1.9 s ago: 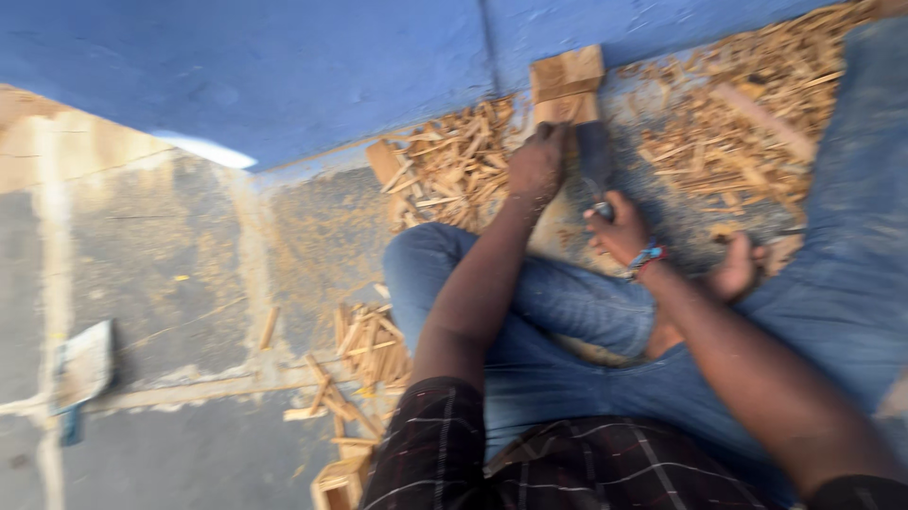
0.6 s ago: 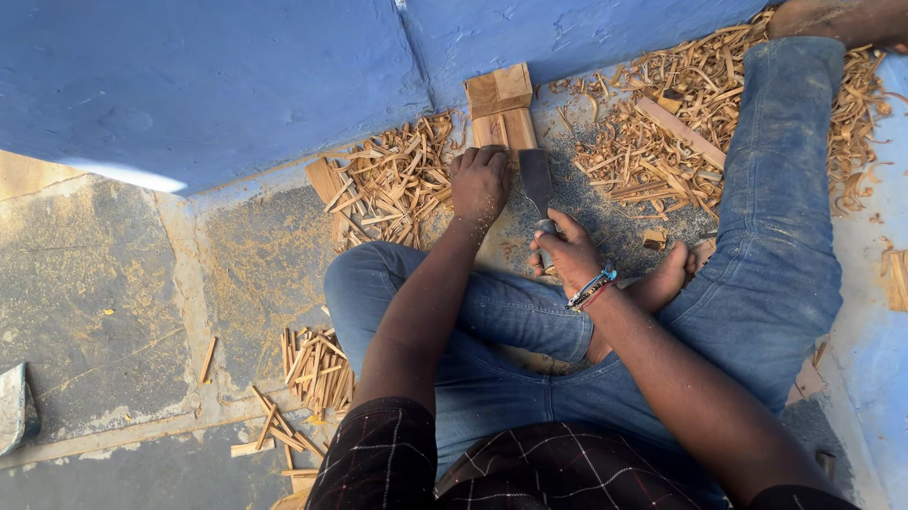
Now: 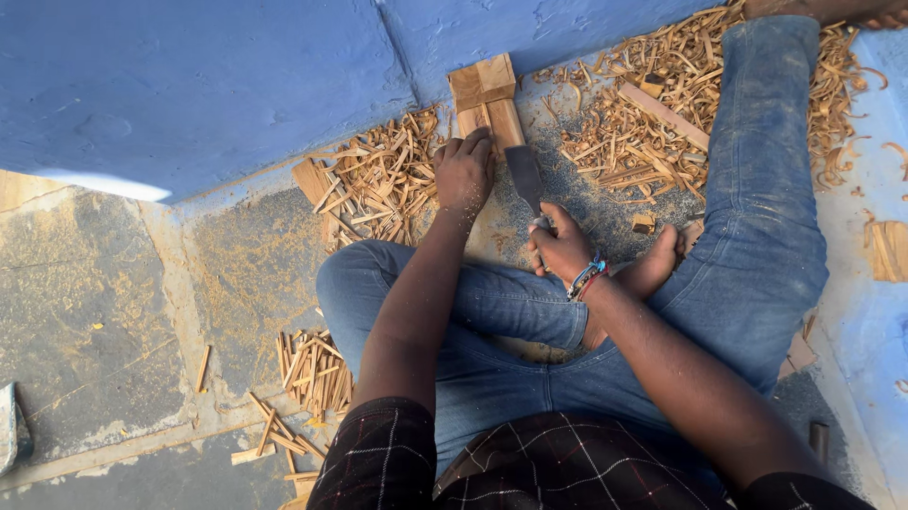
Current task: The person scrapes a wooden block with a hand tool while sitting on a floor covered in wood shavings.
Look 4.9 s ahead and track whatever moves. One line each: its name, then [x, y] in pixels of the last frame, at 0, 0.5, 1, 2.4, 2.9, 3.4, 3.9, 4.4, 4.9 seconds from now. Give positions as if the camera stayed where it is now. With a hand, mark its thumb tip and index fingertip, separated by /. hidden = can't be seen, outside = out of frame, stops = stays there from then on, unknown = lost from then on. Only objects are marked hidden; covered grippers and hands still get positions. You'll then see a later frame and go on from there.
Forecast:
wide-bladed chisel: [532, 201] [521, 205] [520, 205] [520, 204] [517, 198] [502, 153] [586, 124] [526, 183] [514, 183]
left hand: [493, 157]/[489, 140] [485, 159]/[492, 139] [484, 160]/[492, 138] [482, 159]/[491, 134] [489, 157]/[494, 136] [490, 168]/[490, 131] [476, 150]/[477, 129] stops
right hand: [530, 231]/[538, 204] [528, 233]/[532, 200] [527, 229]/[530, 200] [528, 227]/[528, 196] [521, 220]/[524, 191] [503, 178]/[507, 154] [574, 150]/[568, 138] [523, 208]/[527, 182] [519, 213]/[520, 188]

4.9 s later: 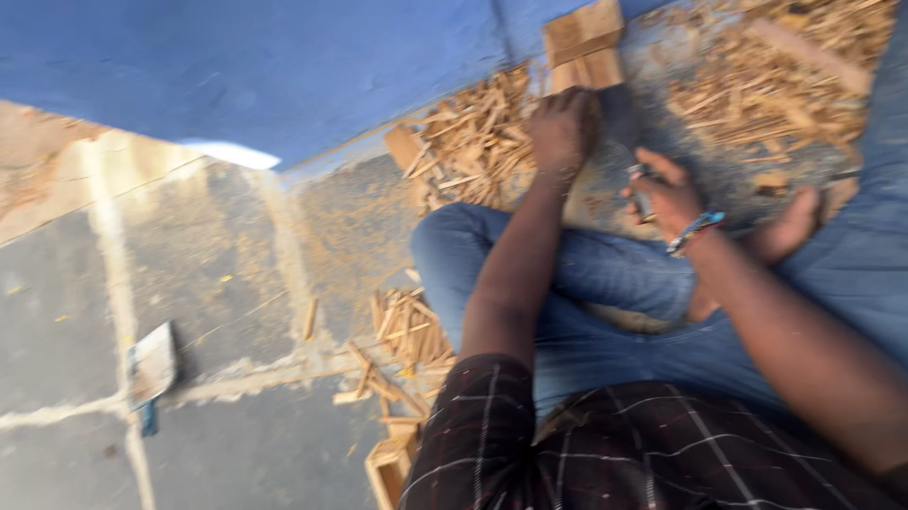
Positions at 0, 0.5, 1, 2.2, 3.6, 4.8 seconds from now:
wide-bladed chisel: [629, 146] [629, 155] [632, 164] [635, 145] [625, 143] [613, 100]
thin wooden stick: [583, 78] [590, 77] [595, 76] [599, 72] [598, 62] hidden
left hand: [594, 111]/[590, 95] [593, 113]/[592, 97] [586, 126]/[596, 95] [589, 105]/[589, 97] [586, 109]/[602, 73] [609, 127]/[617, 91]
right hand: [632, 179]/[634, 151] [633, 184]/[640, 153] [638, 189]/[639, 165] [637, 172]/[643, 146] [633, 160]/[635, 140] [617, 121]/[612, 105]

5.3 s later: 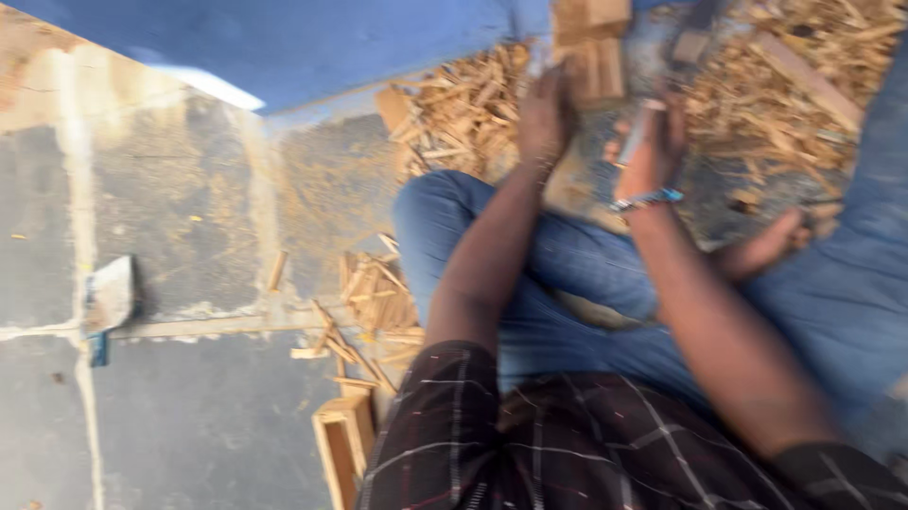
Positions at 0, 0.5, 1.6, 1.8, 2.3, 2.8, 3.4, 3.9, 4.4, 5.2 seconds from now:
wide-bladed chisel: [667, 82] [608, 131] [597, 141] [599, 140] [598, 149] [588, 159] [582, 155] [577, 143] [564, 125] [583, 108]
left hand: [566, 102]/[567, 57] [567, 112]/[576, 86] [559, 117]/[570, 96] [557, 114]/[566, 98] [565, 105]/[566, 91] [563, 105]/[568, 89] [562, 113]/[570, 90] [564, 116]/[567, 94] [561, 127]/[568, 93] [552, 113]/[549, 59]
right hand: [654, 104]/[658, 89] [599, 151]/[594, 151] [584, 163]/[584, 164] [585, 161]/[586, 160] [594, 177]/[608, 147] [588, 186]/[597, 160] [579, 173]/[587, 150] [573, 157]/[582, 136] [567, 143]/[571, 124] [582, 128]/[592, 108]

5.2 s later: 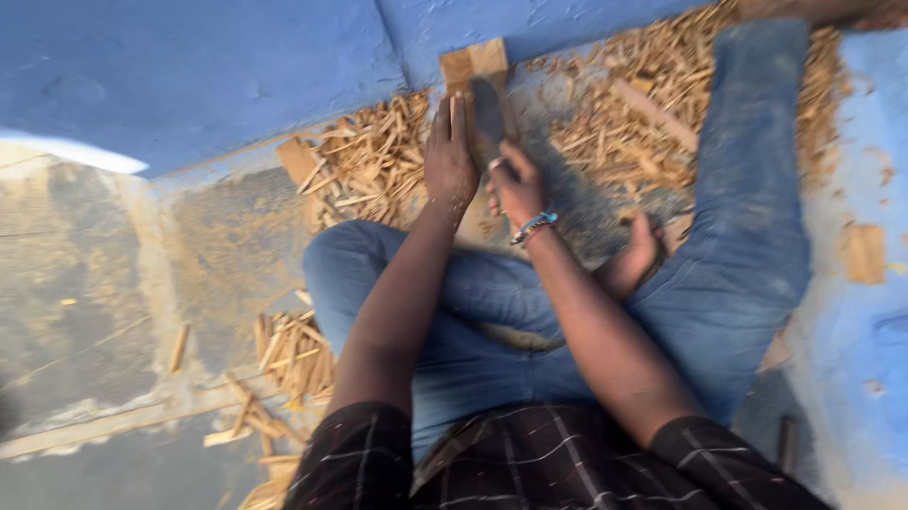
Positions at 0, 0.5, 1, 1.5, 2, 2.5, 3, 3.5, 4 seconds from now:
wide-bladed chisel: [494, 142] [529, 164] [506, 171] [495, 166] [515, 156] [516, 151] [508, 150] [497, 162] [497, 160]
thin wooden stick: [480, 108] [485, 109] [487, 117] [513, 144] [488, 182] hidden hidden hidden hidden
left hand: [466, 148]/[456, 100] [482, 152]/[489, 130] [474, 131]/[480, 115] [490, 137]/[497, 124] [480, 143]/[499, 143] [290, 278]/[289, 272] [343, 130]/[340, 126] [386, 126]/[382, 110] [392, 131]/[393, 122]
right hand: [496, 160]/[502, 140] [519, 184]/[527, 172] [499, 193]/[504, 177] [492, 197]/[494, 180] [516, 188]/[514, 181] [512, 175]/[510, 175] [504, 183]/[502, 177] [489, 185]/[488, 181] [490, 184]/[488, 180]

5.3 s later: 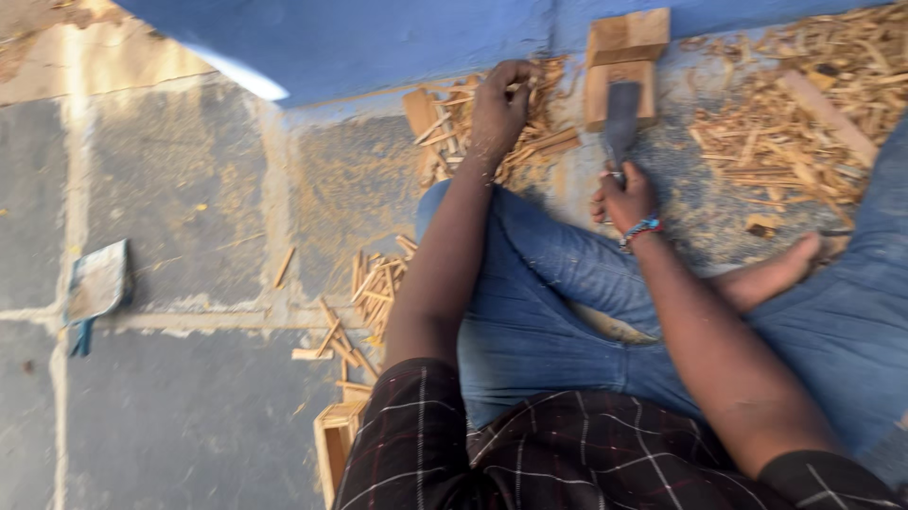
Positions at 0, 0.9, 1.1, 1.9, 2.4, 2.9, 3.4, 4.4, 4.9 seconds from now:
wide-bladed chisel: [619, 146] [632, 145] [627, 152] [622, 150] [635, 137] [631, 172] [631, 168] [623, 175] [613, 169]
thin wooden stick: hidden [589, 91] [604, 93] [597, 87] [594, 85] [604, 80] stops
left hand: [528, 83]/[532, 73] [585, 94]/[569, 102] [604, 110]/[584, 108] [593, 120]/[595, 115] [596, 119]/[596, 106] [596, 118]/[595, 98] [595, 112]/[602, 101] [597, 121]/[608, 104] [599, 121]/[609, 99]
right hand: [603, 175]/[604, 174] [608, 165]/[611, 176] [605, 168]/[604, 172] [598, 166]/[600, 175] [620, 176]/[645, 141] [620, 195]/[637, 166] [622, 197]/[640, 165] [622, 201]/[629, 171] [611, 185]/[620, 159]

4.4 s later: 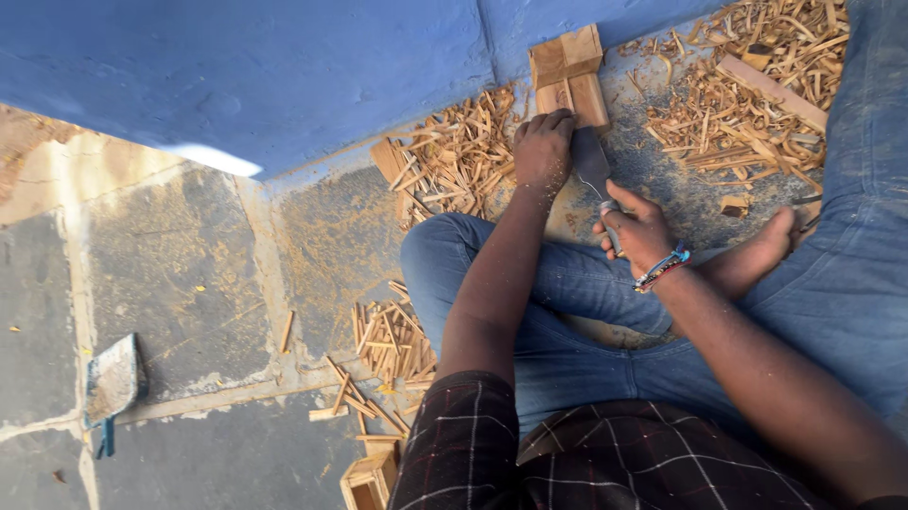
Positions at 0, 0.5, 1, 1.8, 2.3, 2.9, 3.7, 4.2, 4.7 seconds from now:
wide-bladed chisel: [600, 188] [589, 183] [601, 145] [617, 173] [610, 185] [595, 170] [587, 148] [568, 132] [625, 138]
thin wooden stick: [569, 98] [564, 99] [572, 117] [565, 102] [567, 99] [566, 88] hidden hidden [568, 102]
left hand: [564, 137]/[572, 118] [567, 137]/[572, 114] [570, 152]/[556, 98] [569, 136]/[571, 120] [568, 137]/[571, 112] [567, 135]/[572, 115] [570, 133]/[573, 109] [554, 139]/[557, 96] [573, 142]/[582, 124]
right hand: [604, 215]/[605, 182] [590, 199]/[593, 171] [600, 169]/[606, 142] [614, 191]/[623, 165] [609, 206]/[615, 177] [600, 191]/[601, 167] [585, 166]/[589, 145] [570, 154]/[573, 131] [617, 159]/[629, 139]

